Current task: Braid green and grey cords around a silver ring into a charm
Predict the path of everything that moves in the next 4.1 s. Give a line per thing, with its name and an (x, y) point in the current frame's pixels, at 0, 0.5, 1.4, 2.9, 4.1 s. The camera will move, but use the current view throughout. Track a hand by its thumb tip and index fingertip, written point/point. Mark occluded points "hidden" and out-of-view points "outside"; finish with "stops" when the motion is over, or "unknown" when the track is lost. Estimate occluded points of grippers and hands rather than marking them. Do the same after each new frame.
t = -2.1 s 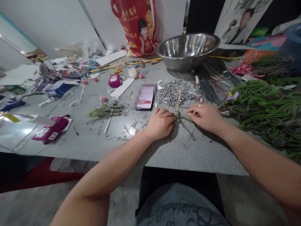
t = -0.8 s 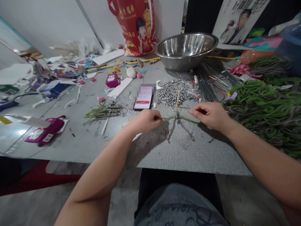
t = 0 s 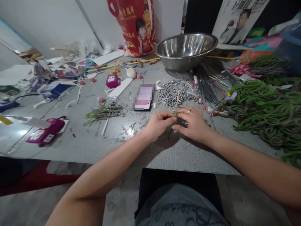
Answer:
left hand: (177, 118)/(175, 120) (175, 120)/(176, 123) (174, 117)/(175, 120) (175, 121)/(178, 107) (177, 120)/(178, 123)
right hand: (170, 125)/(174, 121) (177, 118)/(180, 122) (188, 109)/(194, 117) (181, 116)/(178, 115) (178, 115)/(184, 126)

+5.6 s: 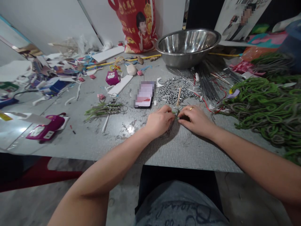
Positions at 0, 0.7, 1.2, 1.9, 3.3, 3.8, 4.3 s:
green and grey cord charm: (177, 114) (177, 113) (177, 114) (178, 114) (181, 117) stops
left hand: (172, 117)/(172, 120) (172, 117)/(174, 119) (173, 118)/(175, 119) (174, 120)/(176, 121) (177, 123)/(177, 119) stops
right hand: (178, 120)/(178, 118) (179, 119)/(178, 118) (179, 119)/(178, 118) (180, 120)/(175, 119) (188, 116)/(188, 119) (199, 117)/(199, 120) (204, 123)/(204, 122)

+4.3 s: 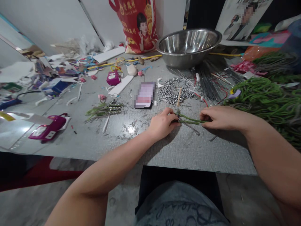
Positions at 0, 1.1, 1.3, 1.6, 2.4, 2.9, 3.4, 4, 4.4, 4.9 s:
green and grey cord charm: (182, 118) (182, 117) (181, 116) (180, 115) (179, 115) (178, 112) (179, 116) stops
left hand: (178, 124)/(177, 120) (187, 124)/(179, 117) (190, 125)/(178, 118) (180, 118)/(177, 121) (177, 117)/(177, 119) (179, 116)/(174, 123) (175, 121)/(177, 122) stops
right hand: (205, 123)/(205, 122) (182, 112)/(185, 112) (182, 114)/(184, 115) (180, 116)/(181, 117) (185, 117)/(177, 117) (180, 120)/(172, 116) (183, 122)/(180, 124) (183, 121)/(182, 124) (182, 121)/(180, 124) (181, 122)/(179, 123)

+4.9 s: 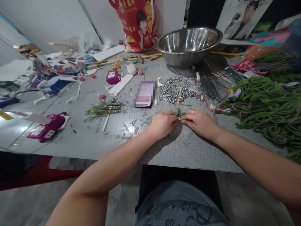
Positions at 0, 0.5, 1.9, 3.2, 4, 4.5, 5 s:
left hand: (176, 122)/(177, 123) (175, 122)/(176, 124) (162, 121)/(164, 123) (163, 123)/(165, 125) (158, 119)/(161, 119) (176, 121)/(180, 116) (177, 121)/(177, 119)
right hand: (181, 121)/(179, 122) (181, 121)/(178, 120) (195, 118)/(195, 120) (174, 121)/(176, 118) (179, 121)/(178, 119) (194, 126)/(186, 130) (185, 120)/(186, 123)

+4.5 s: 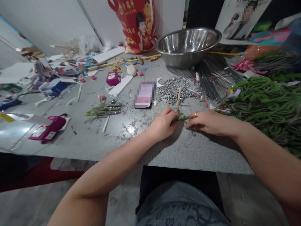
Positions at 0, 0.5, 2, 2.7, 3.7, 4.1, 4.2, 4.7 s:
right hand: (194, 126)/(186, 130) (185, 120)/(185, 124) (180, 119)/(181, 120) (182, 117)/(182, 119) (184, 117)/(181, 118) (182, 117)/(183, 120) (182, 118)/(183, 121) (183, 122)/(183, 112)

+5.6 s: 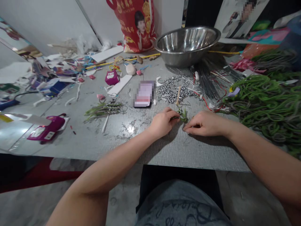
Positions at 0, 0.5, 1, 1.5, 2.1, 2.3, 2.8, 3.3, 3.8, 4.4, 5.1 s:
left hand: (178, 119)/(179, 117) (186, 120)/(178, 117) (189, 132)/(179, 117) (190, 137)/(181, 115) (170, 119)/(174, 117) (170, 119)/(175, 118) (169, 116)/(175, 114) (175, 113)/(178, 112) (179, 114)/(180, 116) (178, 117)/(179, 119) (179, 119)/(181, 117)
right hand: (187, 131)/(185, 133) (190, 116)/(183, 114) (191, 116)/(184, 115) (187, 113)/(183, 106) (179, 121)/(179, 119) (183, 120)/(182, 121) (171, 134)/(168, 133) (182, 110)/(183, 112) (180, 113)/(181, 114) (181, 114)/(179, 115) (183, 116)/(182, 116)

